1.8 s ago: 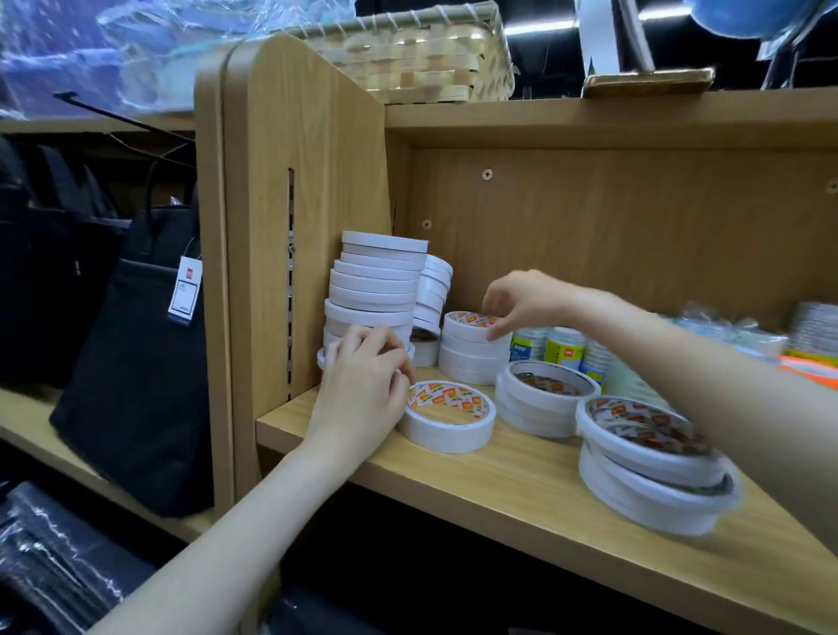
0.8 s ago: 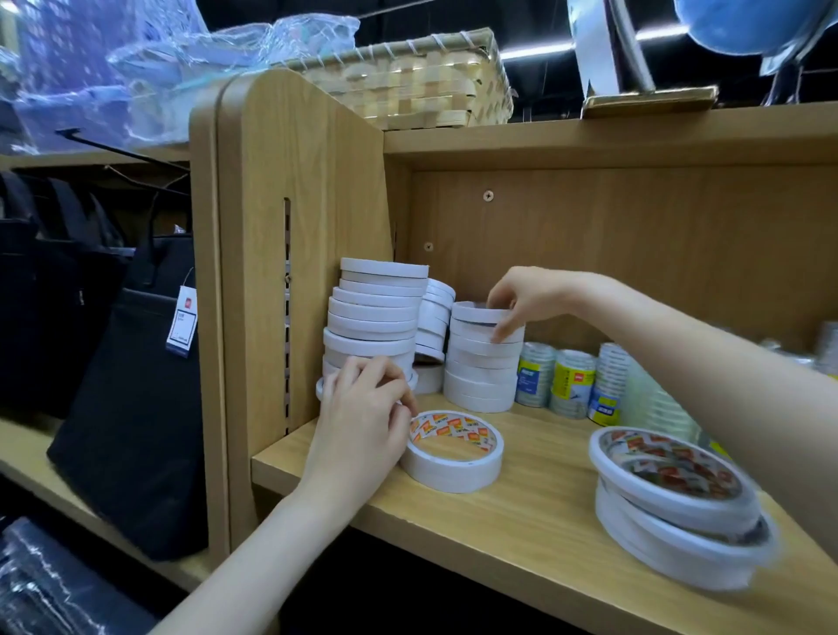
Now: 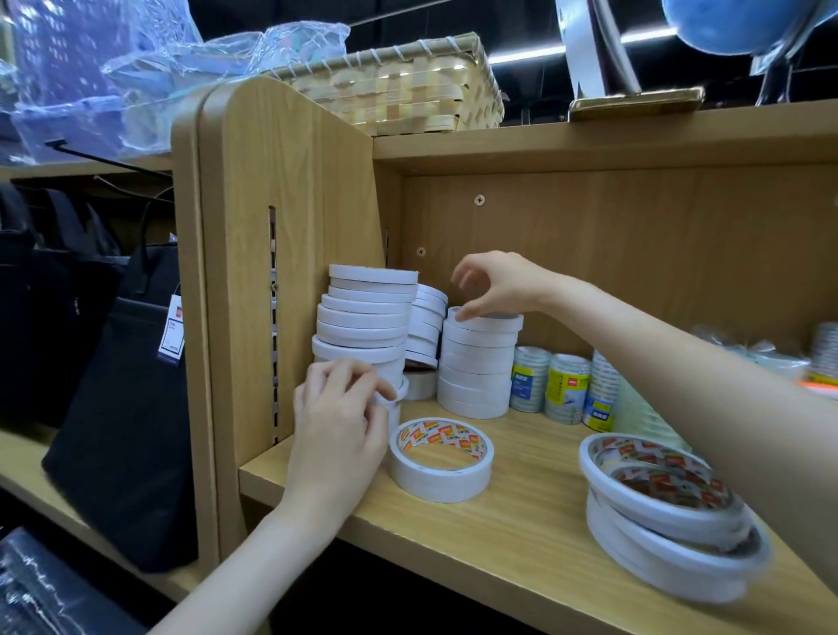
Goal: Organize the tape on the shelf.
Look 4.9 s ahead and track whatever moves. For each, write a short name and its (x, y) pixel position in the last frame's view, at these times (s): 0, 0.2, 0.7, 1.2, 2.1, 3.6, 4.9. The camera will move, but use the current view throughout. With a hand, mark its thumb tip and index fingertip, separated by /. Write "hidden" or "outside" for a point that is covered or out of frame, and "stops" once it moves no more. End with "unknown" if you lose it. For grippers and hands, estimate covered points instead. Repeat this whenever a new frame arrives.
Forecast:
stack of large white tape rolls: (670, 516) (670, 516) (670, 516) (670, 516) (656, 517) (564, 407) (564, 407)
bunch of thin white tape rolls: (431, 299) (426, 299) (458, 229) (455, 410) (556, 450) stops
pair of white tape rolls: (423, 330) (423, 330) (423, 330) (423, 330) (423, 330) (418, 338) (513, 240)
left hand: (371, 397)/(389, 400) (361, 399)/(373, 379) (357, 398)/(366, 380) (352, 400)/(362, 382) (354, 398)/(360, 384) (368, 390)/(341, 318) (380, 328)/(383, 280)
right hand: (452, 313)/(451, 280) (431, 312)/(419, 289) (475, 242)/(465, 226) (483, 418)/(461, 402) (699, 593)/(720, 544) (415, 369)/(409, 319) (532, 277)/(531, 250)

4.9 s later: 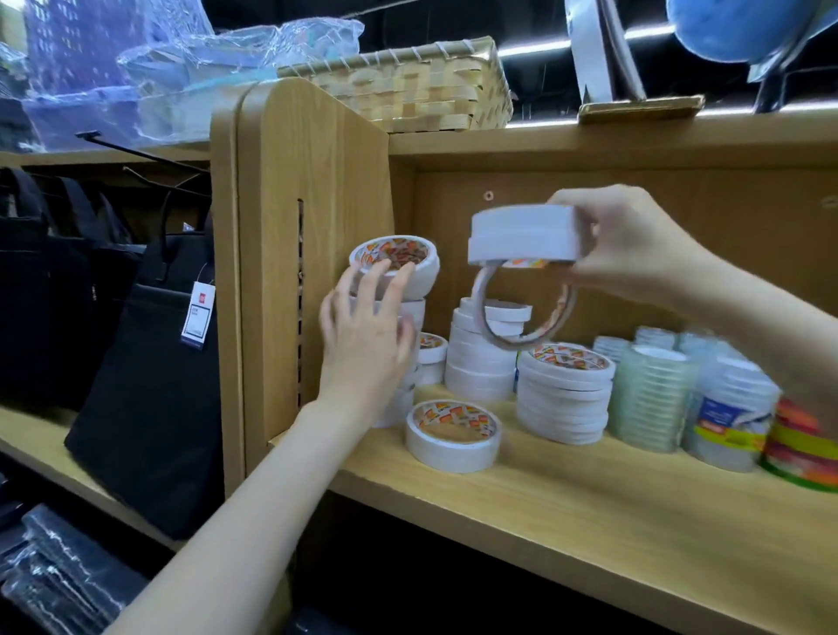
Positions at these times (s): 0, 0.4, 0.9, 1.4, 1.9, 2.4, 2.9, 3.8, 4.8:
pair of white tape rolls: (526, 234) (565, 459) (565, 454) (570, 378) (491, 289) (464, 248) (434, 313) (430, 317) (432, 332)
thin white tape ring: (524, 305) (553, 491) (559, 475) stops
narrow white tape roll: (402, 284) (405, 288) (411, 287) (419, 279) stops
left hand: (400, 315)/(401, 270) (399, 322)/(402, 276) (387, 289)/(395, 260) (407, 279)/(400, 260) (402, 265)/(389, 263) (407, 272)/(384, 271) (404, 276)/(382, 269) (404, 276)/(379, 275) (402, 277)/(376, 277)
right hand: (543, 269)/(543, 244) (581, 520)/(584, 482) (581, 489)/(578, 476) (589, 418)/(618, 405) (484, 303)/(489, 290) (468, 260)/(460, 247) (426, 327)/(420, 313) (431, 326)/(415, 305) (431, 330)/(428, 320)

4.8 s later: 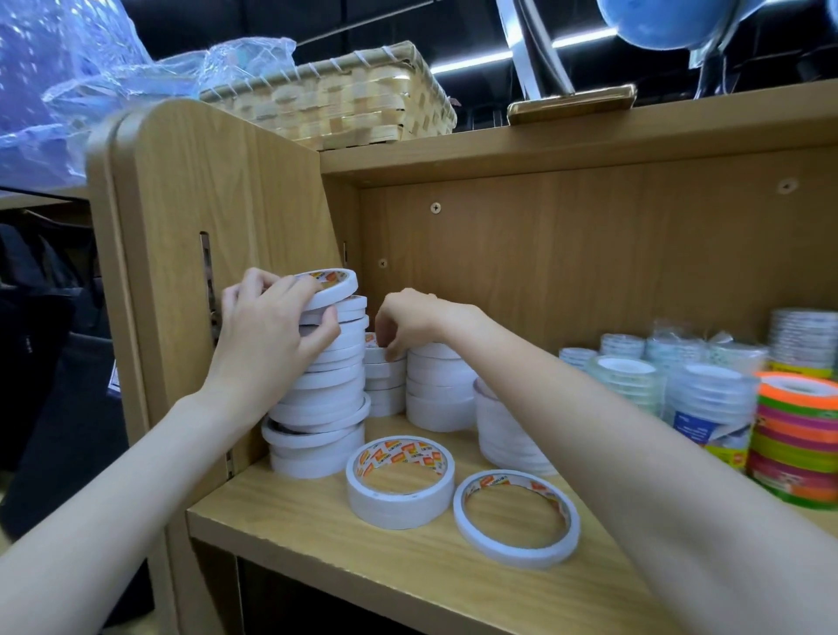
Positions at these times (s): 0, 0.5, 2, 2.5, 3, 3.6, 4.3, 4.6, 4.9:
narrow white tape roll: (323, 287) (320, 296) (405, 435) (404, 437) (401, 435) (415, 394) (483, 303) (391, 458) (396, 464)
narrow white tape roll: (343, 309) (343, 309) (396, 475) (393, 480) (395, 478) (408, 429) (524, 405) stops
left hand: (329, 307)/(307, 307) (325, 310)/(317, 285) (331, 480)/(334, 427) (353, 471)/(342, 425) (401, 491)/(366, 407) (389, 433)/(360, 373) (342, 443)/(342, 408) (315, 448)/(321, 418) (352, 461)/(367, 428)
right hand: (385, 356)/(381, 345) (394, 348)/(388, 327) (446, 474)/(442, 448) (447, 451)/(441, 444) (438, 466)/(432, 450) (451, 428)/(457, 421) (495, 338)/(498, 331) (418, 494)/(411, 475) (481, 374)/(471, 375)

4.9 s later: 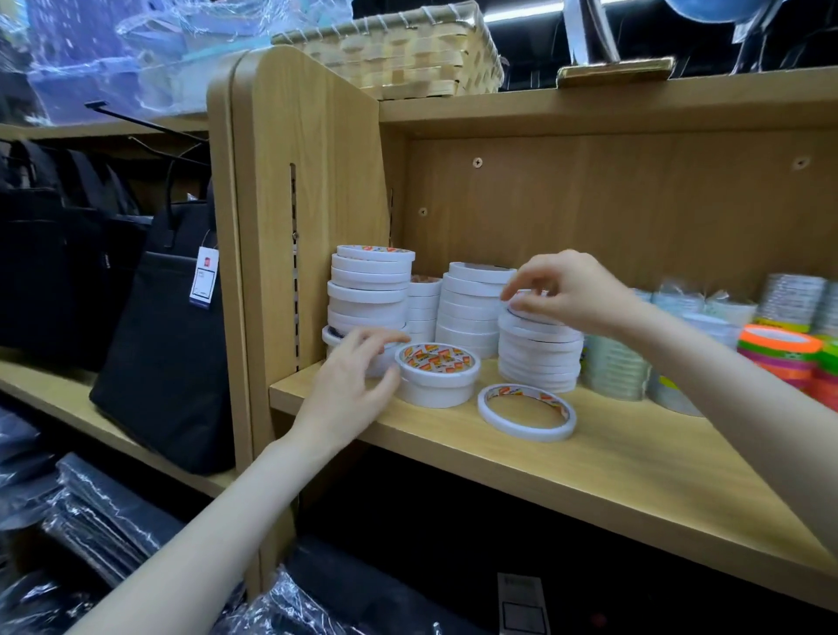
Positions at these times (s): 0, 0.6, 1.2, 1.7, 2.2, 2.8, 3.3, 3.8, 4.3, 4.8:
narrow white tape roll: (375, 253) (371, 250) (375, 250) (434, 338) (438, 355) stops
narrow white tape roll: hidden hidden hidden (372, 273) (372, 273) (391, 251) (545, 281) stops
narrow white tape roll: hidden hidden hidden hidden (368, 290) (368, 290) (368, 290) (386, 261) (449, 347) (449, 347)
white tape roll: hidden hidden hidden hidden hidden hidden (366, 306) (366, 306) (362, 299) (369, 261)
white tape roll: hidden hidden hidden hidden hidden hidden hidden (363, 323) (363, 323) (372, 286)
left hand: (399, 361)/(413, 337) (351, 318)/(348, 267) (356, 317)/(345, 261) (355, 324)/(345, 265) (358, 323)/(326, 265) (349, 319)/(339, 275) (362, 323)/(330, 281) (361, 328)/(321, 276) (330, 330)/(320, 285) (365, 328)/(347, 284)
right hand: (509, 302)/(501, 302) (394, 268)/(378, 258) (402, 267)/(392, 263) (464, 363)/(460, 353) (509, 279)/(512, 270) (422, 264)/(412, 260) (546, 287)/(537, 269) (414, 269)/(405, 265) (400, 300)/(387, 295) (403, 275)/(402, 272)

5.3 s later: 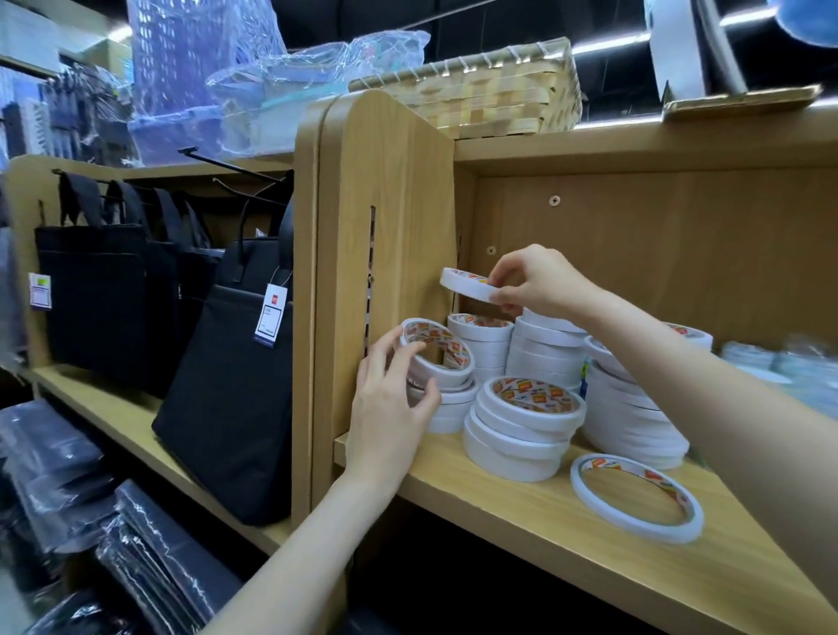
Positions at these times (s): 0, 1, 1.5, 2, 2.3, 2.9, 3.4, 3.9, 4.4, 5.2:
white tape roll: (474, 287) (484, 319) stops
white tape roll: (436, 352) (440, 354) (538, 385) stops
narrow white tape roll: (445, 391) (445, 391) (445, 391) (442, 350) (485, 278) (561, 327) (666, 318) (674, 317) stops
white tape rolls with green-labelled core: hidden (453, 411) (453, 411) (453, 411) (453, 411) (453, 411) (448, 408) (444, 405) (457, 354) (487, 295)
left hand: (432, 379)/(425, 342) (416, 371)/(408, 340) (388, 390)/(399, 358) (387, 389)/(391, 348) (395, 392)/(402, 361) (487, 382)/(490, 353) (533, 408)/(537, 385) (420, 427)/(427, 379) (439, 371)/(437, 359) (451, 351)/(457, 296)
right hand: (492, 293)/(488, 289) (458, 374)/(451, 371) (550, 393)/(545, 388) (448, 369)/(457, 372) (494, 305)/(496, 304) (577, 351)/(579, 344) (681, 323)/(671, 311) (548, 417)/(536, 405) (487, 356)/(463, 316) (485, 293)/(493, 272)

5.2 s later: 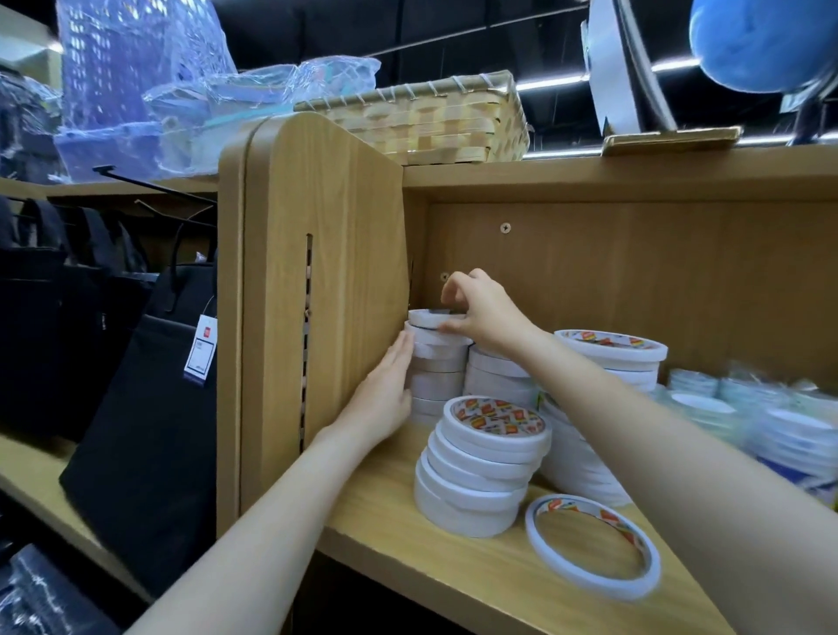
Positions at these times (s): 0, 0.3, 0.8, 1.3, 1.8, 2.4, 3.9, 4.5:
thin white tape ring: (592, 545) (592, 545) (592, 545) (592, 545) (592, 545) (479, 369) hidden hidden
wide white tape roll: (466, 508) (466, 508) (466, 508) (449, 500) (436, 495) (437, 493) (399, 445) (399, 445)
narrow white tape roll: (470, 486) (470, 486) (470, 486) (451, 479) (439, 475) (436, 472) (399, 424) (399, 427)
narrow white tape roll: (478, 467) (478, 467) (478, 467) (454, 462) (446, 457) (444, 455) (400, 409) (399, 413)
narrow white tape roll: (487, 449) (487, 449) (487, 449) (460, 446) (454, 441) (450, 440) (400, 395) (401, 397)
white tape roll: (495, 426) (495, 426) (495, 426) (464, 415) (459, 418) (456, 417) (400, 374) (401, 375)
left hand: (404, 384)/(409, 325) (406, 381)/(407, 330) (518, 477)/(501, 385) (476, 496)/(450, 406) (452, 496)/(415, 383) (451, 493)/(401, 386) (396, 427)/(359, 398) (392, 426)/(362, 376)
right hand: (437, 323)/(445, 300) (477, 305)/(457, 305) (599, 339)/(589, 322) (615, 398)/(638, 320) (490, 461)/(485, 404) (499, 401)/(499, 394) (424, 418)/(433, 391) (421, 410)/(441, 368)

